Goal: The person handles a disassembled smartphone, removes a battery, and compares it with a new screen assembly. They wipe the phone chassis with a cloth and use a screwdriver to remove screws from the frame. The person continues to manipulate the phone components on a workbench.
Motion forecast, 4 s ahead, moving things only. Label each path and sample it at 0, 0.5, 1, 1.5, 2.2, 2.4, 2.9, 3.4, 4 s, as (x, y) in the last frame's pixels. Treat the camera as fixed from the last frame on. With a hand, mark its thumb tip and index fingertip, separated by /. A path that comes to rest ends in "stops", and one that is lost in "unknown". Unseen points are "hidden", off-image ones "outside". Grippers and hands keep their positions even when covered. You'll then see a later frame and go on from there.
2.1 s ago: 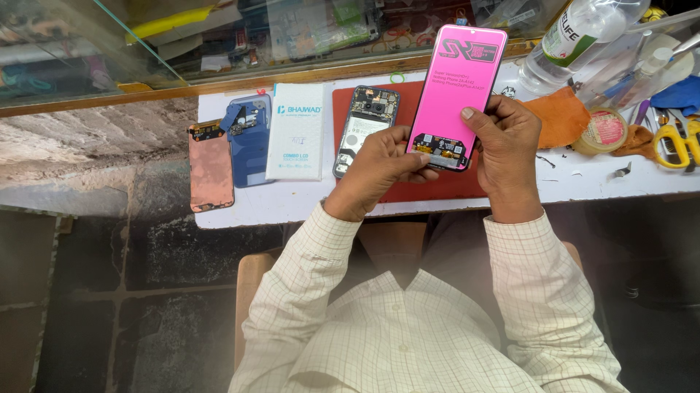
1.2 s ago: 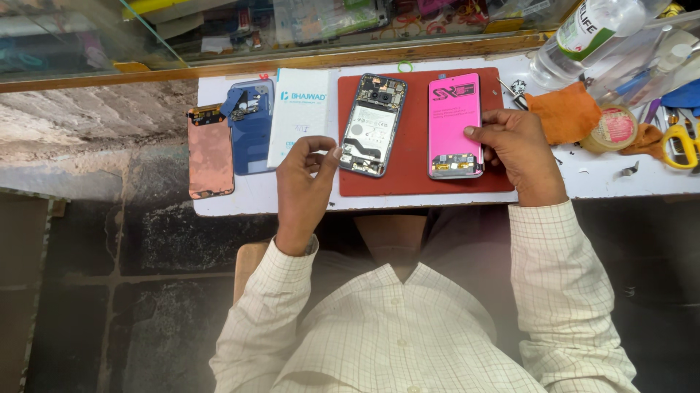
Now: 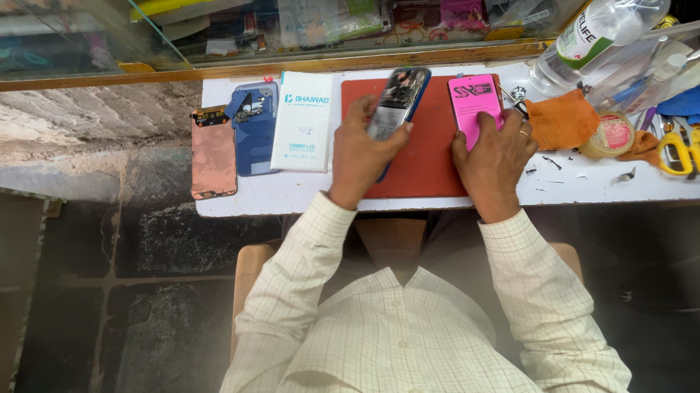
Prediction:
pink replacement phone screen: (479, 118) (494, 108) stops
blue phone chassis: (392, 117) (397, 129) (396, 136) (399, 141) (403, 119) stops
orange cloth: (561, 120) (561, 120) (563, 107) (570, 109) (474, 158) (470, 159) (485, 152) (474, 142) (469, 138)
left hand: (408, 124)/(374, 95) (378, 118)/(396, 112) (387, 133)/(362, 107) (390, 132)/(359, 125) (441, 133)/(455, 129) (430, 133)/(450, 127) (465, 139)/(465, 111) (474, 131)/(464, 127) (456, 120)/(462, 109)
right hand: (457, 135)/(479, 115) (419, 148)/(420, 128) (525, 150)/(520, 122) (589, 112)/(595, 105) (509, 174)/(496, 164) (498, 182)/(482, 172) (506, 160)/(516, 127) (483, 144)/(494, 133) (462, 149)/(475, 128)

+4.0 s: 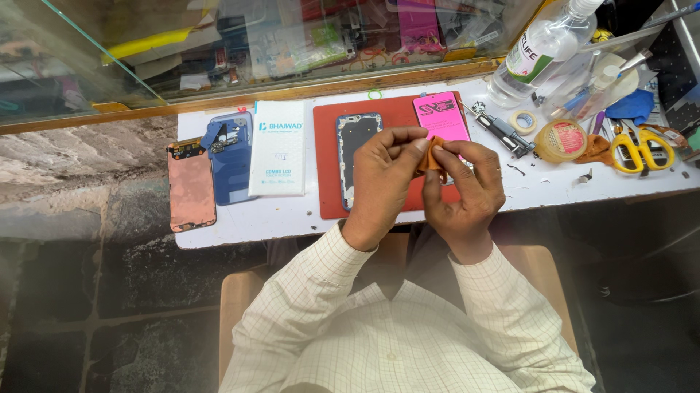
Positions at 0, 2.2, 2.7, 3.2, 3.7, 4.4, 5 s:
blue phone chassis: (351, 154) (363, 163) (365, 163) (371, 158) (362, 167) (370, 162) (370, 162)
orange cloth: (433, 156) hidden (440, 143) (411, 131) (374, 115) (377, 126) (374, 126)
grey precision screwdriver: (503, 130) (503, 130) (503, 130) (503, 130) (503, 130) (502, 122) (490, 117)
left hand: (420, 140)/(426, 129) (373, 148)/(335, 118) (362, 129)/(337, 114) (371, 122)/(370, 117) (371, 126)/(373, 118) (366, 118)/(369, 116) (363, 118)/(365, 118)

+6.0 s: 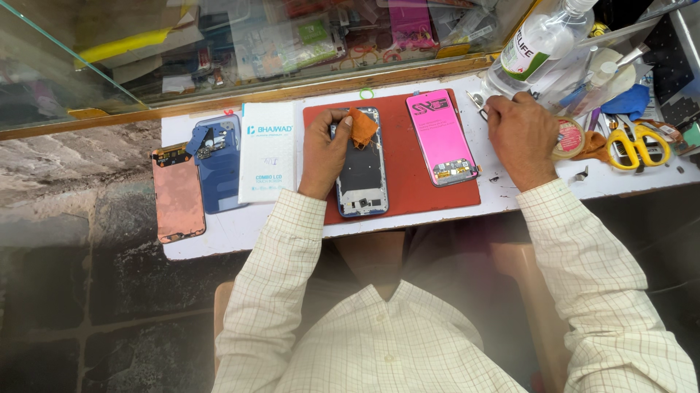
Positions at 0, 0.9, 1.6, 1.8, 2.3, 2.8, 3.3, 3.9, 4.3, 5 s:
grey precision screwdriver: hidden hidden hidden hidden (459, 190) (435, 147) (402, 143) (392, 138) (390, 140) (400, 147)
left hand: (350, 119)/(352, 119) (347, 122)/(351, 121) (348, 122)/(351, 122) (348, 121)/(352, 122) (356, 126)/(357, 129) (359, 128)/(353, 116) (357, 127)/(343, 105) (356, 128)/(345, 107) (357, 127)/(344, 106) (364, 133)/(345, 102)
right hand: (493, 111)/(493, 104) (464, 299)/(442, 248) (460, 307)/(445, 246) (468, 312)/(454, 242) (469, 183)/(458, 166) (428, 147)/(420, 126) (382, 140)/(385, 122) (373, 135)/(376, 118) (373, 134)/(373, 117) (382, 143)/(381, 126)

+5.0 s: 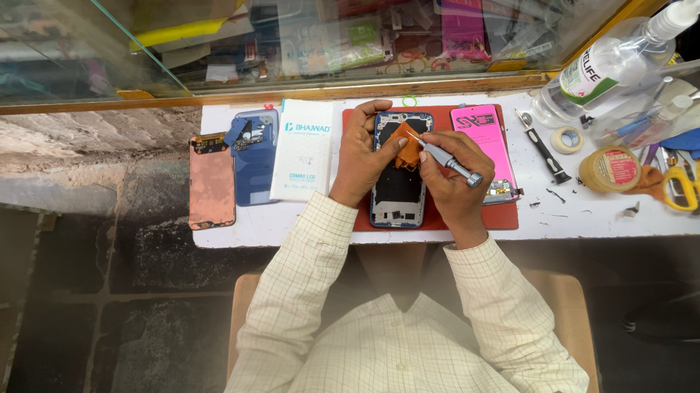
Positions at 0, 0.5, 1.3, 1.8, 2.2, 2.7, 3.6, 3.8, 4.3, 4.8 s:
orange cloth: (408, 144) (406, 139) (405, 138) (408, 143) (406, 139) (405, 137) (403, 139) (403, 139) (401, 132) (396, 132)
grey precision screwdriver: (445, 158) (441, 149) (439, 148) (449, 156) (439, 151) (437, 149) (434, 150) (434, 150) (452, 149) (431, 159)
left hand: (405, 139)/(390, 104) (401, 132)/(390, 108) (401, 132)/(390, 108) (403, 137)/(389, 107) (402, 133)/(389, 107) (400, 130)/(390, 107) (399, 131)/(389, 108) (399, 131)/(390, 108) (389, 124)/(388, 106) (394, 131)/(389, 107)
right hand: (425, 151)/(427, 135) (421, 143)/(426, 126) (419, 142)/(423, 124) (426, 148)/(429, 132) (420, 145)/(424, 127) (419, 143)/(425, 125) (417, 142)/(421, 125) (417, 143)/(421, 125) (431, 143)/(438, 125) (414, 154)/(418, 135)

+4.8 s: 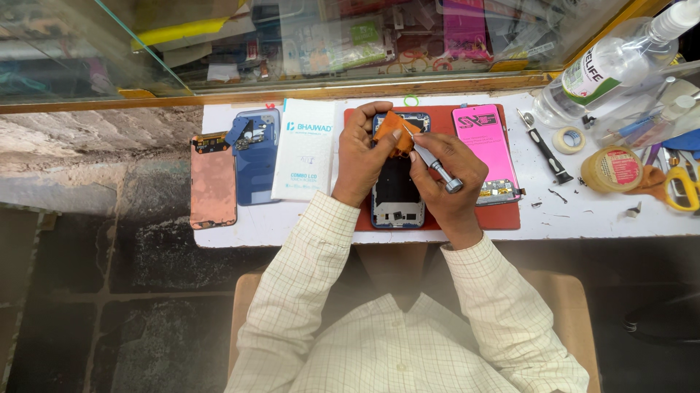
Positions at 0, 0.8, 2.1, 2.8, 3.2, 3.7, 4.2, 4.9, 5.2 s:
grey precision screwdriver: (431, 159) (429, 154) (444, 150) (444, 147) (448, 147) (447, 146) (451, 143) (486, 135) (410, 128)
right hand: (415, 154)/(419, 135) (414, 150)/(417, 130) (424, 142)/(430, 124) (422, 143)/(429, 123) (424, 144)/(431, 124) (423, 142)/(430, 123) (431, 138)/(438, 121) (464, 125)/(458, 129) (400, 136)/(412, 125)

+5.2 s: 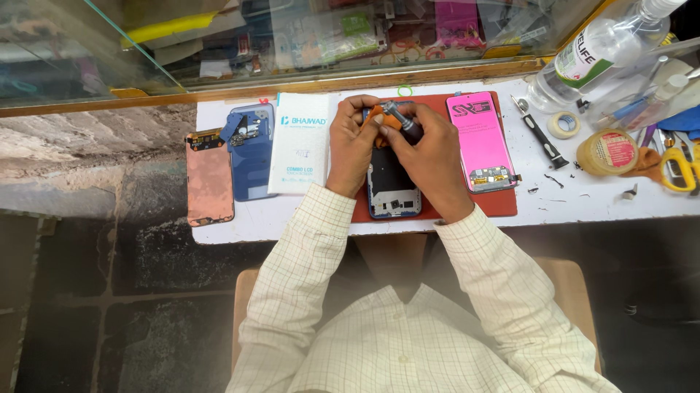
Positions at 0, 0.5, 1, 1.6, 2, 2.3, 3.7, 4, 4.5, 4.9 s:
blue phone chassis: (390, 165) (380, 164) (370, 171) (367, 184) (371, 185) (370, 184) (372, 185) (374, 176) (431, 153) (412, 151)
orange cloth: (382, 122) (523, 152) (582, 137) stops
grey precision screwdriver: (401, 120) (550, 147) (665, 162) (496, 212) (464, 201) (462, 197) (458, 202) (485, 193) (525, 119) (482, 97)
left hand: (380, 116)/(376, 102) (370, 128)/(364, 105) (344, 156)/(329, 142) (342, 185)/(329, 169) (352, 189)/(330, 168) (350, 189)/(331, 168) (352, 189)/(331, 167) (349, 184)/(328, 164) (365, 161)/(367, 136) (408, 106)/(428, 96)
right hand: (391, 128)/(404, 116) (536, 153)/(549, 154) (638, 155)/(637, 159) (470, 201)/(473, 192) (437, 191)/(439, 182) (434, 187)/(437, 179) (437, 190)/(438, 182) (458, 175)/(456, 164) (483, 114)/(486, 99) (449, 99)/(442, 85)

